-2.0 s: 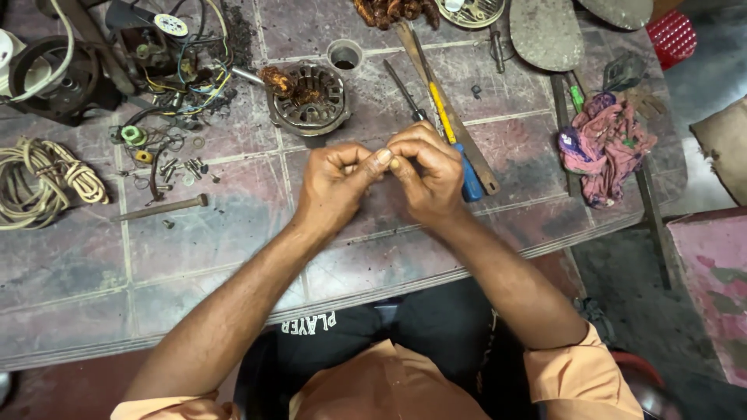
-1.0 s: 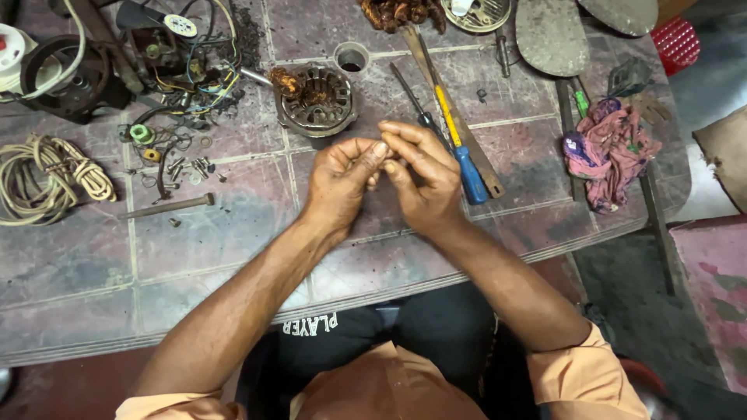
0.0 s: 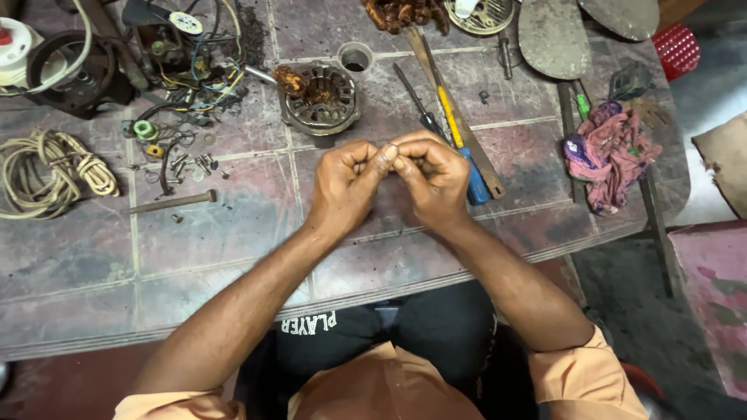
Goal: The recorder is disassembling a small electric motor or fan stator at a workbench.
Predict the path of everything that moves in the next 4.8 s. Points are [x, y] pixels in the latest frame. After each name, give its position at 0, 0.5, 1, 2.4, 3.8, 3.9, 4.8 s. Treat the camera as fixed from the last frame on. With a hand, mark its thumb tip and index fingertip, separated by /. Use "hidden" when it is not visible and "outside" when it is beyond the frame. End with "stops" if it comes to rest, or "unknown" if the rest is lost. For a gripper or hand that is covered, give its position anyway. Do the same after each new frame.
left hand: [394, 153]/[389, 170] [391, 154]/[392, 156] [389, 174]/[387, 172] [387, 159]/[391, 162] [400, 173]/[395, 175] [403, 176]/[397, 178] [404, 178]/[391, 188]
right hand: [394, 158]/[394, 155] [397, 153]/[401, 152] [389, 173]/[393, 168] [389, 166]/[387, 148] unknown

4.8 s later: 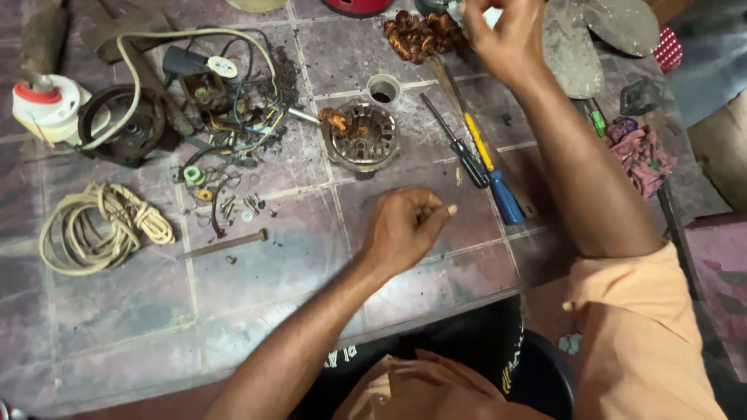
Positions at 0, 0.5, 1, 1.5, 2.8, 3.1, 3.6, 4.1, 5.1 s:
round metal motor stator with copper winding: [361, 135] [361, 135] [361, 135] [386, 164] [425, 200] [430, 199] [418, 191] stops
rusty hacksaw blade: [484, 140] [471, 120] [502, 138] stops
blue-handled screwdriver with yellow sleeve: [490, 167] [482, 134] [557, 171] stops
black-handled screwdriver: [454, 141] [467, 133] [512, 148] stops
left hand: [450, 208]/[436, 218] [459, 203]/[441, 199] [310, 148]/[300, 103] [390, 216]/[374, 186] [464, 224]/[461, 209] [473, 216]/[484, 179] [437, 193]/[448, 147] [420, 220]/[416, 187] [423, 203]/[415, 193]

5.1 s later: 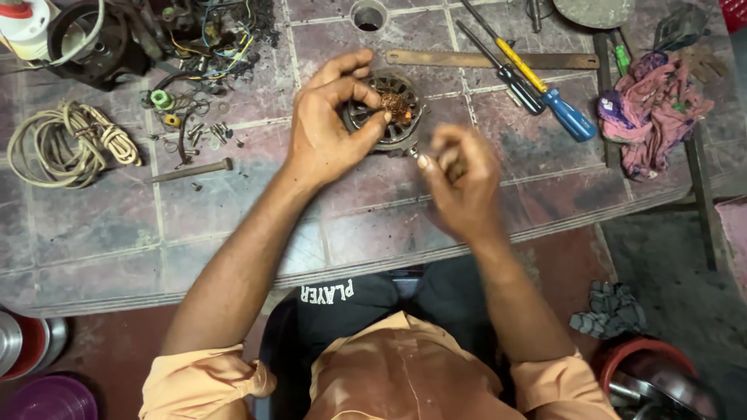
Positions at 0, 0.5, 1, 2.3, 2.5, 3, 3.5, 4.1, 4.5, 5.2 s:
round metal motor stator with copper winding: [383, 112] [374, 113] [386, 111] [388, 118] [387, 119] [388, 117] [393, 117] [401, 124] [392, 128] [399, 143]
left hand: [379, 117]/[370, 105] [390, 131]/[360, 73] [390, 136]/[374, 99] [395, 128]/[376, 117] [396, 130]/[379, 119] [385, 118]/[372, 113] [417, 137]/[397, 84] [403, 135]/[411, 127] [396, 142]/[417, 91] [426, 93]/[396, 89]
right hand: [420, 159]/[428, 150] [379, 116]/[387, 96] [421, 90]/[420, 89] [407, 109]/[401, 96] [406, 113]/[399, 97] [409, 107]/[405, 94] [424, 129]/[419, 52] [389, 156]/[387, 70] [388, 169]/[406, 42] [465, 81]/[459, 50]

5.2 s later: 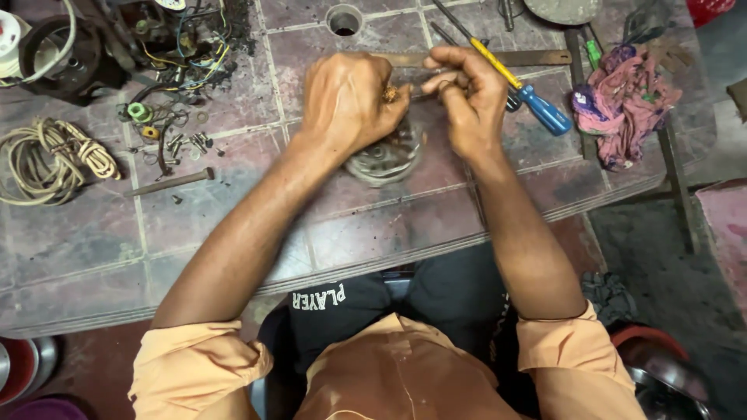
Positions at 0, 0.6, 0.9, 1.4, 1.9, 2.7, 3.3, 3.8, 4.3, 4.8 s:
round metal motor stator with copper winding: [384, 145] [404, 132] [407, 132] [403, 131] [406, 136] [414, 141] [414, 139] [407, 135] [418, 140] [413, 140]
left hand: [408, 94]/[378, 92] [403, 135]/[385, 90] [402, 122]/[396, 92] [404, 97]/[380, 103] [407, 127]/[405, 70] [428, 97]/[421, 103] [417, 98]/[435, 78] [397, 79]/[399, 54] [419, 136]/[454, 95] [407, 121]/[394, 110]
right hand: [446, 82]/[439, 51] [449, 91]/[422, 73] [424, 122]/[406, 82] [423, 126]/[407, 93] [442, 107]/[417, 82] [452, 108]/[448, 38] [438, 119]/[421, 81] [428, 123]/[411, 94] [437, 110]/[419, 75] [431, 108]/[414, 84]

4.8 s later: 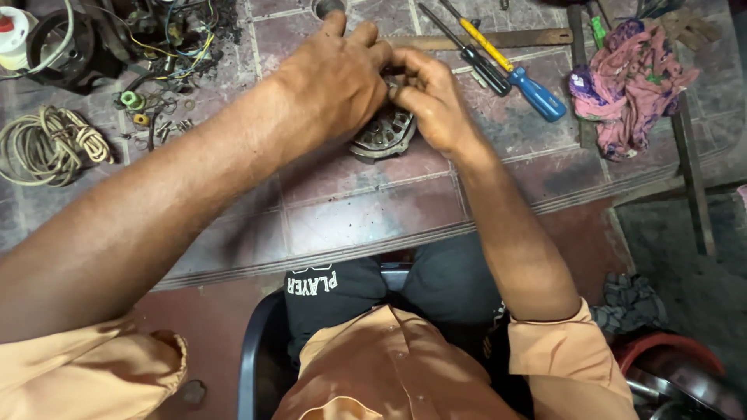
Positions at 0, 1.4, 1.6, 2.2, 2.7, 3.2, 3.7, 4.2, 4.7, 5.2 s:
round metal motor stator with copper winding: [381, 124] [373, 123] [375, 124] [370, 121] [374, 119] [380, 126] [380, 132] [373, 135] [380, 136] [369, 141]
left hand: [370, 103]/[358, 93] [361, 104]/[351, 77] [368, 107]/[352, 80] [368, 109]/[362, 85] [367, 113]/[354, 75] [370, 119]/[364, 109] [369, 95]/[375, 93] [330, 132]/[333, 69] [375, 79]/[393, 63] [356, 58]/[360, 99]
right hand: [398, 89]/[380, 64] [381, 117]/[372, 70] [386, 117]/[369, 73] [386, 113]/[369, 92] [383, 114]/[367, 79] [393, 119]/[371, 82] [393, 123]/[368, 106] [383, 123]/[364, 68] [374, 122]/[366, 65] [378, 128]/[361, 102]

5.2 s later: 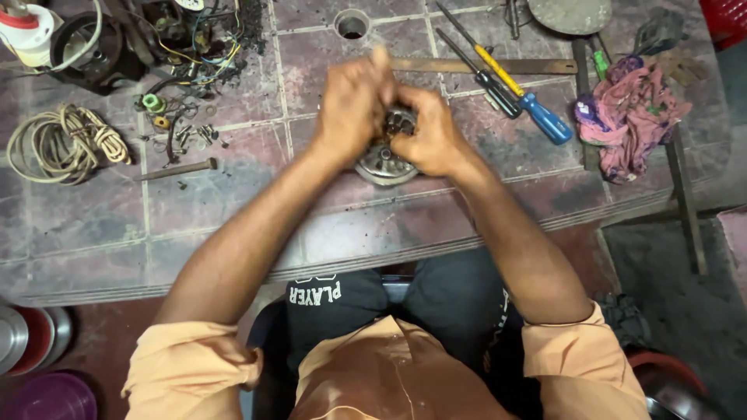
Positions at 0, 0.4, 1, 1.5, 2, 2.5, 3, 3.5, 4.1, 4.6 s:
round metal motor stator with copper winding: [389, 146] [382, 140] [396, 142] [402, 150] [393, 140] [390, 139] [394, 138] [358, 69] [352, 82] [346, 82]
left hand: [388, 65]/[385, 105] [325, 13]/[354, 42] [382, 118]/[391, 86] [395, 126]/[385, 120] [369, 97]/[361, 90] [355, 90]/[353, 73] [396, 193]/[391, 132] [307, 54]/[356, 32] [292, 66]/[355, 57] [332, 84]/[352, 57]
right hand: [396, 134]/[381, 108] [398, 130]/[376, 103] [407, 113]/[382, 75] [405, 113]/[384, 75] [409, 118]/[382, 81] [409, 118]/[383, 82] [408, 118]/[388, 87] [440, 91]/[406, 63] [389, 115]/[401, 70] [373, 134]/[389, 87]

